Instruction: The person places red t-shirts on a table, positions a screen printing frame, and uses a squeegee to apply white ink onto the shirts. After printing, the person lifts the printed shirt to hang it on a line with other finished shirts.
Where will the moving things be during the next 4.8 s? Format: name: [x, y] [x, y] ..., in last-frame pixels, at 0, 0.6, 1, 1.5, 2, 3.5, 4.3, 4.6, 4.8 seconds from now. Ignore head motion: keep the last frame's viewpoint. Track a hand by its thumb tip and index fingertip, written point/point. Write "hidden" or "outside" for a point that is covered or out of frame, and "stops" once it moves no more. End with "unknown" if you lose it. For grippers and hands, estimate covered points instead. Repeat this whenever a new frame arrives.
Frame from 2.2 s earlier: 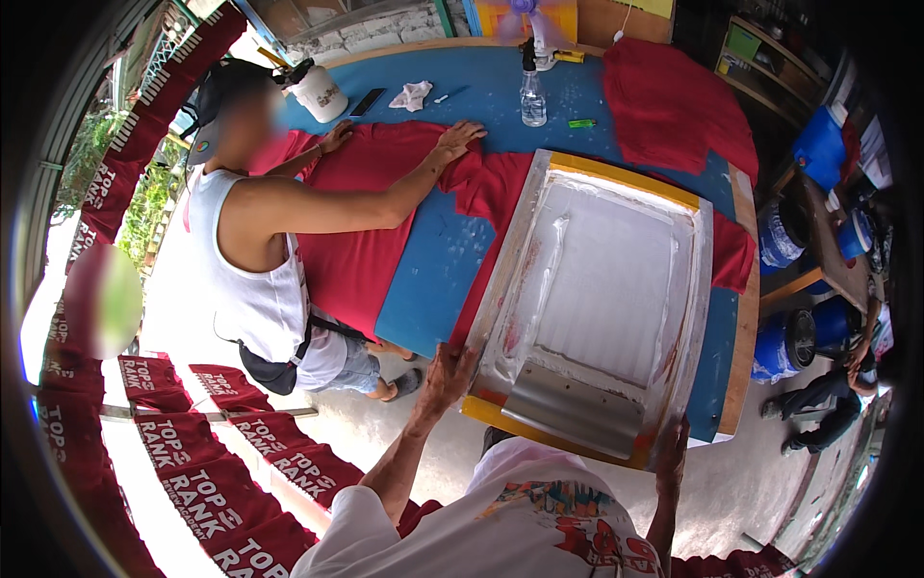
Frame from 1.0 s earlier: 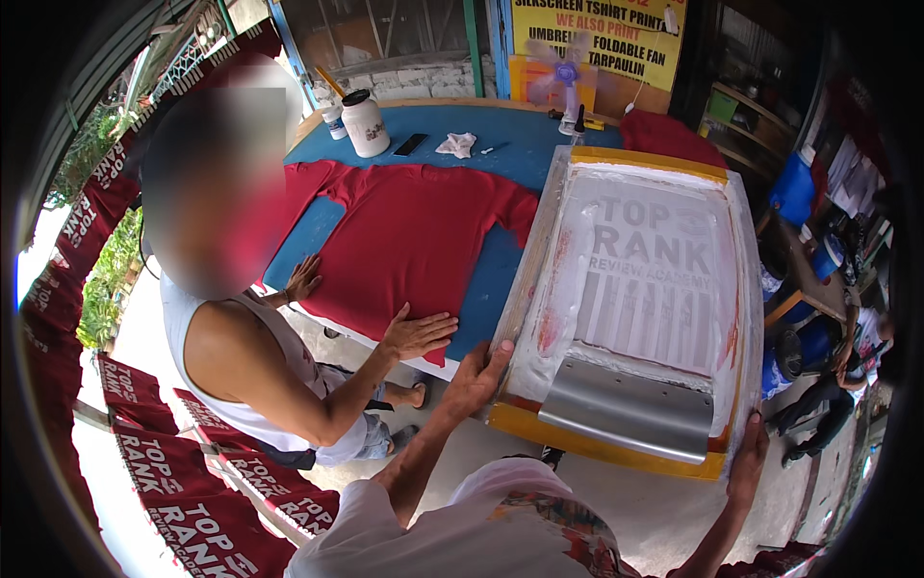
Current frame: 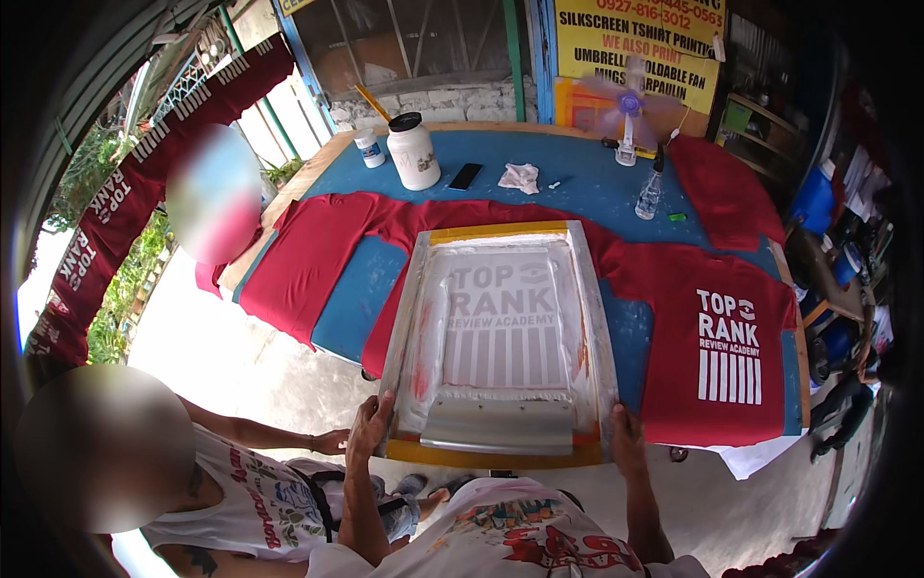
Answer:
screen printing frame with yellow ends: [500, 335] [490, 304] stops
metal squeegee: [498, 426] [498, 426] [498, 426] [498, 426] [498, 426] [460, 364] [495, 238] [468, 317] [450, 366]
left hand: [388, 391]/[387, 406] [383, 339]/[381, 353] [390, 336]/[377, 341] [399, 335]/[383, 333] [396, 333]/[388, 336] [446, 359]/[476, 341] [481, 238]/[501, 227] [457, 319]/[481, 303] [445, 364]/[472, 350]
right hand: [617, 405]/[609, 405] [577, 398]/[574, 393] [566, 393]/[566, 393] [579, 404]/[579, 408] [573, 410]/[578, 407] [522, 424]/[571, 398] [525, 434]/[574, 408] [526, 427]/[570, 401] [524, 421]/[570, 393]

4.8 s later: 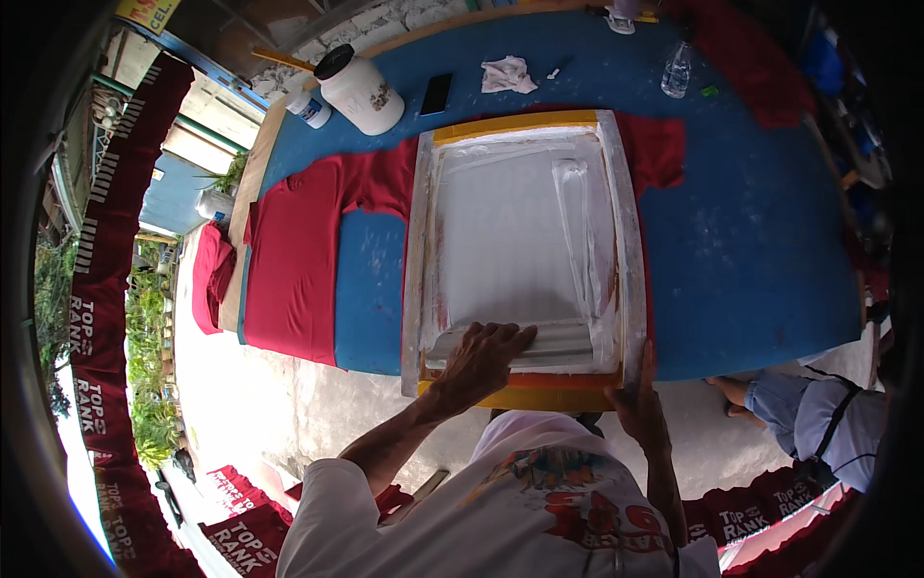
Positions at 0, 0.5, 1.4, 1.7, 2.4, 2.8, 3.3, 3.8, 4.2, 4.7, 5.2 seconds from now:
screen printing frame with yellow ends: [523, 254] [527, 249] [522, 254] [522, 253] [522, 254] [505, 248] [361, 292] [281, 312] [285, 278] [296, 273] [296, 272]
metal squeegee: [508, 347] [516, 149] [523, 361] [523, 365] [412, 346] stops
left hand: [504, 354]/[531, 328] [511, 161]/[532, 140] [516, 378]/[544, 347] [524, 392]/[547, 348] [408, 335]/[414, 353] [380, 325]/[401, 346] [290, 374]/[315, 377] [244, 373]/[261, 385] [249, 326]/[259, 335] [262, 324]/[266, 331] [268, 352]/[256, 323]
right hand: [610, 388]/[652, 341] [608, 393]/[652, 351] [611, 387]/[653, 341] [619, 377]/[652, 336] [661, 362]/[672, 343] [703, 349]/[712, 340] [542, 419]/[562, 403] [367, 369]/[385, 366] [339, 341]/[357, 339] [351, 342]/[368, 341] [336, 352]/[353, 329]

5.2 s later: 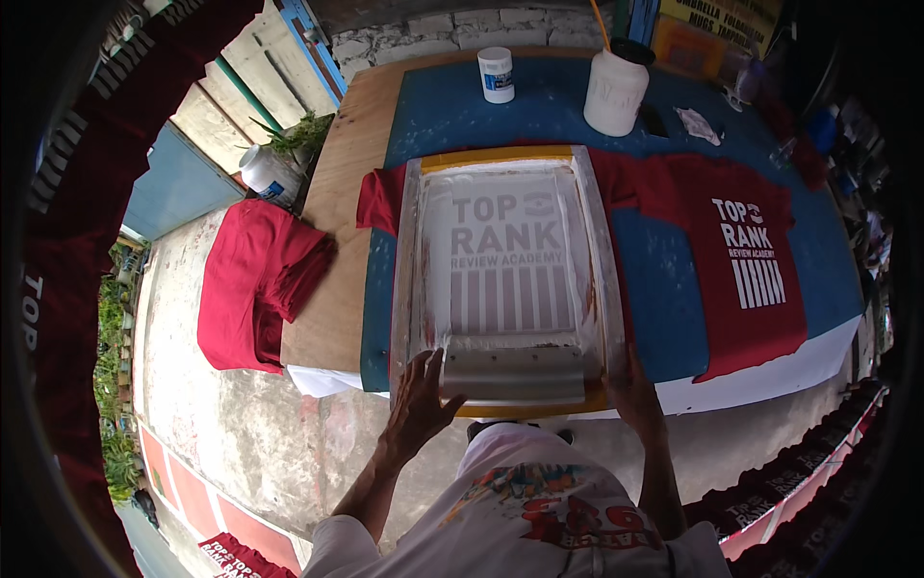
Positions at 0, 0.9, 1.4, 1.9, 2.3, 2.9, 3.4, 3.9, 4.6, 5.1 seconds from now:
metal squeegee: [513, 376] [502, 382] [499, 270] [481, 200] [474, 234] [487, 299] [508, 206] [504, 372] [513, 374] [513, 374]
left hand: [460, 399]/[439, 353] [518, 398]/[539, 371] [503, 268]/[523, 248] [469, 194]/[494, 175] [470, 233]/[491, 210] [479, 306]/[506, 280] [502, 208]/[523, 193] [496, 399]/[525, 364] [462, 375]/[458, 337] [313, 251]/[305, 248]
right hand: [609, 374]/[634, 340] [583, 399]/[622, 343] [584, 402]/[625, 353] [584, 405]/[626, 354] [584, 404]/[627, 348] [585, 401]/[625, 348] [583, 402]/[625, 351] [583, 399]/[624, 347] [614, 408]/[633, 352] [610, 470]/[630, 459]

